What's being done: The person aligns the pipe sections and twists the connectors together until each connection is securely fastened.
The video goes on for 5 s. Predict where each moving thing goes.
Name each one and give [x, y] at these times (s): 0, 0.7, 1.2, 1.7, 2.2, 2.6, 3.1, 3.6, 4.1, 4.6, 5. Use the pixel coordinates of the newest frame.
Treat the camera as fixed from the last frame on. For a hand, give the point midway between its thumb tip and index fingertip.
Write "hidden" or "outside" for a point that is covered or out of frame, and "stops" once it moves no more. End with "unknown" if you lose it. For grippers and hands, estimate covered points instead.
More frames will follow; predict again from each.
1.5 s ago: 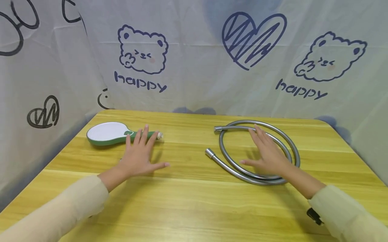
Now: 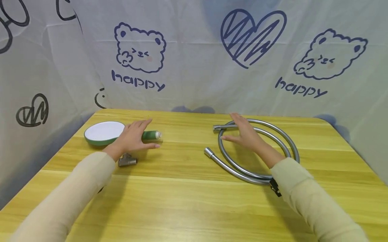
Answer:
green and white shower head: [113, 133] [113, 133] [112, 133] [112, 132] [112, 132] [113, 133] [114, 133] [116, 134] [119, 135] [123, 135] [126, 135]
coiled silver shower hose: [253, 151] [253, 151] [253, 151] [254, 151] [254, 151] [254, 151] [254, 152] [255, 154] [256, 160] stops
left hand: [156, 131] [156, 136] [153, 135] [152, 134] [152, 135] [152, 135] [153, 135] [156, 137] [159, 138] [163, 138] [167, 137]
right hand: [223, 125] [225, 126] [224, 126] [224, 125] [223, 126] [223, 128] [222, 130] [222, 131] [220, 130] [217, 131] [217, 133]

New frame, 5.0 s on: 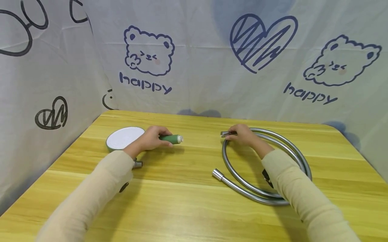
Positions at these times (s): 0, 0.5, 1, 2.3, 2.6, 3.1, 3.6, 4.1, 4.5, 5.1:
green and white shower head: [133, 138] [137, 138] [140, 139] [148, 140] [150, 140] [154, 140] [159, 139] stops
left hand: [173, 140] [177, 139] [180, 139] [189, 140] [191, 140] [195, 140] [199, 139] stops
right hand: [223, 137] [222, 135] [219, 133] [218, 134] [217, 135] [216, 135] [214, 136] stops

